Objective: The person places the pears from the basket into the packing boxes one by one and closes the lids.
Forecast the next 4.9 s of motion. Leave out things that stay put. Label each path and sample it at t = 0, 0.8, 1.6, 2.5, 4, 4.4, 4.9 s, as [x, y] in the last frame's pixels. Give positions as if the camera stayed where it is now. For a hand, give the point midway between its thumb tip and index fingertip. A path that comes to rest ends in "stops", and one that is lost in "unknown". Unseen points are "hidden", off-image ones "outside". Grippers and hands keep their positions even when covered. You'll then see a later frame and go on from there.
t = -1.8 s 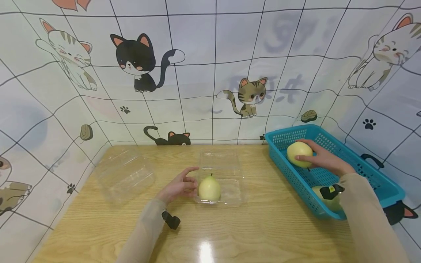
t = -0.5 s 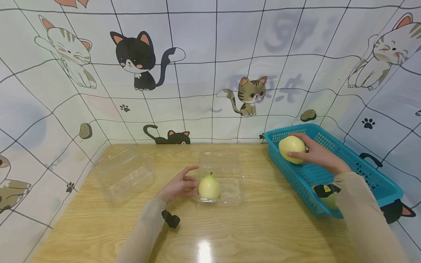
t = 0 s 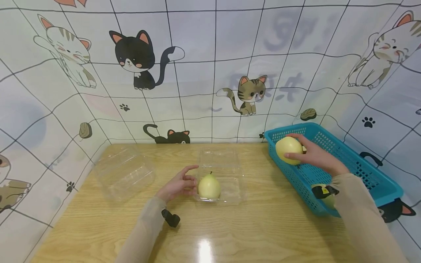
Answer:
yellow pear: [289, 150] [280, 157] [273, 165] [256, 174] [232, 174] [229, 178] [228, 180]
right hand: [290, 144] [281, 151] [273, 159] [256, 169] [231, 174] [227, 178] [226, 181]

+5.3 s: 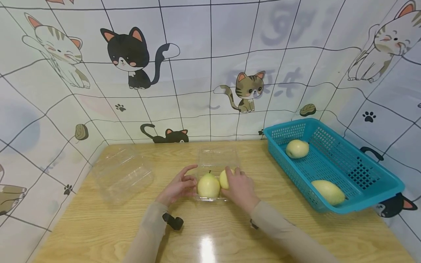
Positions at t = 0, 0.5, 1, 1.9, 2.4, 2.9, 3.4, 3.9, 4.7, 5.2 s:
left hand: [199, 174] [199, 174] [199, 174] [199, 174] [199, 174] [199, 174] [199, 174] [196, 173] [195, 164] [197, 161]
right hand: [226, 180] [226, 180] [228, 178] [239, 173] [244, 174] [248, 170] [248, 165] [247, 164] [244, 160] [243, 156]

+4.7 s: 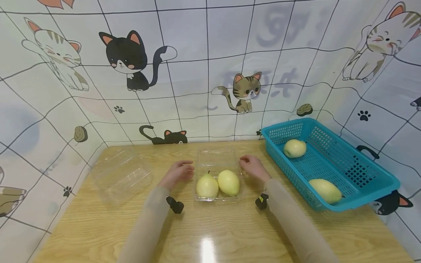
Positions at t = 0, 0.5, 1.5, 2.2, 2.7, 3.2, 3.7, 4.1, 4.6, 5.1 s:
left hand: [194, 164] [196, 161] [196, 159] [196, 158] [196, 158] [196, 157] [197, 156] [197, 157] [196, 160] [195, 162]
right hand: [242, 160] [241, 156] [241, 153] [241, 152] [242, 151] [242, 151] [243, 151] [244, 153] [245, 155] [245, 157]

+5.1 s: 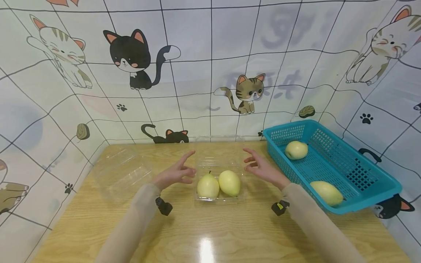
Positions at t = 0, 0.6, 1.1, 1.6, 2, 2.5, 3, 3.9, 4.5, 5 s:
clear plastic clamshell box: [219, 173] [219, 174] [219, 175] [219, 177] [219, 179] [219, 181] stops
left hand: [197, 161] [196, 163] [195, 165] [194, 169] [194, 173] [194, 176] [194, 178] [196, 182] [196, 184] [197, 185]
right hand: [247, 158] [248, 162] [248, 164] [250, 166] [251, 170] [250, 174] [250, 176] [249, 183] stops

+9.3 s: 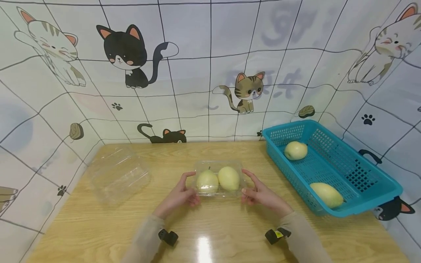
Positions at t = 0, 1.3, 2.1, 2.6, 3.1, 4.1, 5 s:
yellow pear: [229, 179] [227, 176] [225, 171] [225, 168] [223, 164] [217, 153] [209, 148]
clear plastic clamshell box: [218, 179] [218, 177] [217, 171] [217, 169] [216, 165] [210, 154] [203, 148]
yellow pear with stem: [208, 183] [210, 180] [209, 174] [209, 171] [208, 168] [203, 156] [194, 150]
left hand: [198, 182] [211, 178] [211, 172] [210, 170] [209, 165] [202, 151] [196, 144]
right hand: [245, 180] [234, 179] [234, 172] [233, 169] [232, 165] [224, 152] [225, 158]

